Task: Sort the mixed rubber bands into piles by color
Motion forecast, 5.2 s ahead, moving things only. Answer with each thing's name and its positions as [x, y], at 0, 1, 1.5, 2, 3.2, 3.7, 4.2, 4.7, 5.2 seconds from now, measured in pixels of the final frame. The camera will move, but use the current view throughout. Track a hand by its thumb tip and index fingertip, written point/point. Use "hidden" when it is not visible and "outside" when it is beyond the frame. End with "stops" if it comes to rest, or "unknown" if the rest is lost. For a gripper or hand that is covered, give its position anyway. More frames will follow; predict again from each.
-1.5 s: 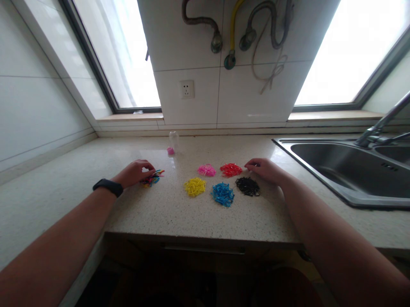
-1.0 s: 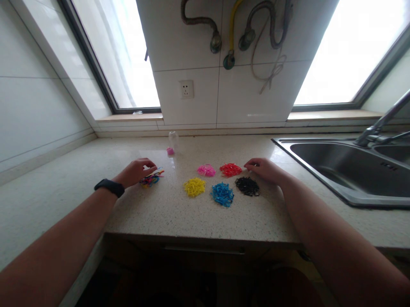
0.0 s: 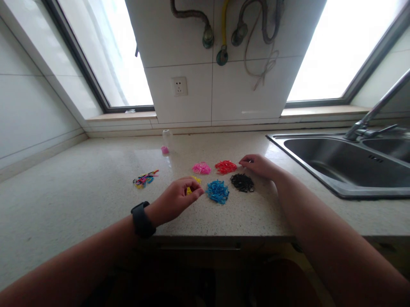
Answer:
left hand: [204, 191]/[201, 196] [207, 196]/[206, 196] [209, 198]/[209, 198] [205, 196]/[204, 195] [190, 205]/[182, 208] [211, 241]/[203, 238] stops
right hand: [241, 163]/[239, 165] [240, 163]/[239, 165] [240, 164]/[239, 165] [240, 164]/[239, 165] [240, 164]/[239, 165] [240, 164]/[239, 166] [224, 156]/[223, 158] [181, 165]/[179, 166] [170, 171]/[167, 172]

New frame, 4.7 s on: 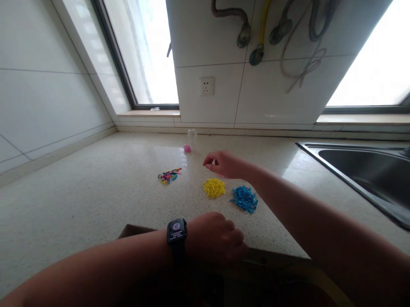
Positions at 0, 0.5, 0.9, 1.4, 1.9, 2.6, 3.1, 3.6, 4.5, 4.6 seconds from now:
pink rubber band: hidden [179, 174] [179, 174] [179, 174] [180, 175] [216, 163] [242, 168] [243, 167] hidden hidden
right hand: [207, 167]/[204, 168] [195, 171]/[191, 172] [191, 175]/[187, 174] [193, 179]/[184, 176] [189, 182]/[179, 177] [218, 164]/[217, 164] [245, 172]/[244, 170] [248, 169]/[245, 168] [247, 171]/[238, 166] [244, 174]/[233, 166]

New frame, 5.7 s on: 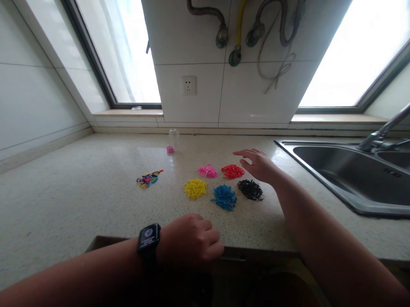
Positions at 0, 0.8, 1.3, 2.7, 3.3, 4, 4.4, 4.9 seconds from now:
red rubber band: [161, 171] [161, 171] [161, 170] [159, 166] [170, 163] [217, 184] [231, 167] [234, 167]
left hand: [216, 250]/[208, 250] [162, 168]/[159, 167] [160, 172]/[158, 172] [158, 166]/[157, 169] [168, 161]/[165, 167] [212, 180]/[210, 187] [231, 166]/[226, 170] [235, 168]/[230, 169]
right hand: [241, 160]/[233, 154] [249, 162]/[244, 158] [249, 161]/[244, 158] [248, 162]/[243, 160] [247, 163]/[243, 161] stops

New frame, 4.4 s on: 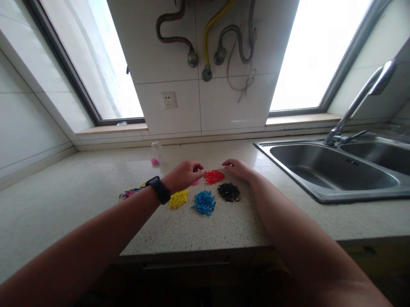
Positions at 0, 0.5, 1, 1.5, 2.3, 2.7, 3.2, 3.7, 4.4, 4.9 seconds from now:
left hand: [206, 172]/[204, 176] [214, 173]/[211, 174] [203, 198]/[200, 199] [187, 246]/[191, 246] [187, 247]/[190, 246] [187, 248]/[190, 246] [188, 248]/[190, 245] [190, 251]/[189, 245] stops
right hand: [226, 167]/[222, 166] [225, 167]/[222, 166] [226, 167]/[222, 166] [226, 167]/[223, 166] [226, 168]/[223, 167] [226, 168]/[223, 167] [207, 168]/[202, 165] [160, 189]/[149, 186] [157, 190]/[145, 191] [147, 187]/[146, 184]

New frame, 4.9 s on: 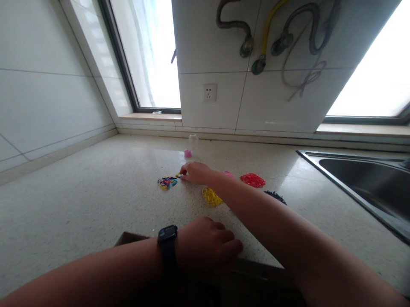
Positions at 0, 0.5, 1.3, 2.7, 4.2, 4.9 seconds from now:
black rubber band: [179, 177] [181, 177] [247, 177] [280, 186] [276, 194] hidden
left hand: [236, 261]/[232, 252] [235, 261]/[232, 252] [232, 256]/[232, 253] [231, 254]/[233, 255] [230, 253]/[232, 255] [217, 218]/[219, 216]
right hand: [182, 178]/[181, 175] [185, 176]/[185, 176] [250, 177]/[249, 177] [282, 185]/[280, 181] [279, 194]/[275, 193] [277, 180]/[276, 183]

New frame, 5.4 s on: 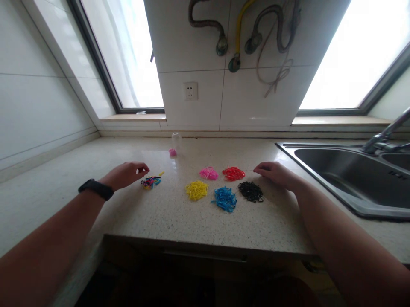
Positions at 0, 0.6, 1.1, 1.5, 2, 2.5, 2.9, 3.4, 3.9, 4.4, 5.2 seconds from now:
yellow rubber band: hidden [147, 177] [151, 173] [182, 180] [196, 191] [189, 188] [189, 186] hidden hidden hidden hidden
left hand: [148, 172]/[149, 172] [148, 176]/[148, 176] [152, 173]/[151, 174] [182, 180]/[180, 181] [195, 192]/[193, 192] [191, 187]/[188, 188] [188, 186]/[188, 187] [188, 188]/[188, 188] [202, 230]/[201, 230] [203, 234]/[200, 234] [205, 236]/[200, 233]
right hand: [254, 171]/[254, 173] [255, 171]/[254, 174] [255, 171]/[254, 174] [255, 171]/[254, 174] [255, 172]/[254, 175] [254, 172]/[253, 175] [254, 172]/[253, 175] [254, 172]/[253, 175] [254, 172]/[254, 175] [250, 168]/[251, 171] [174, 174]/[170, 171]

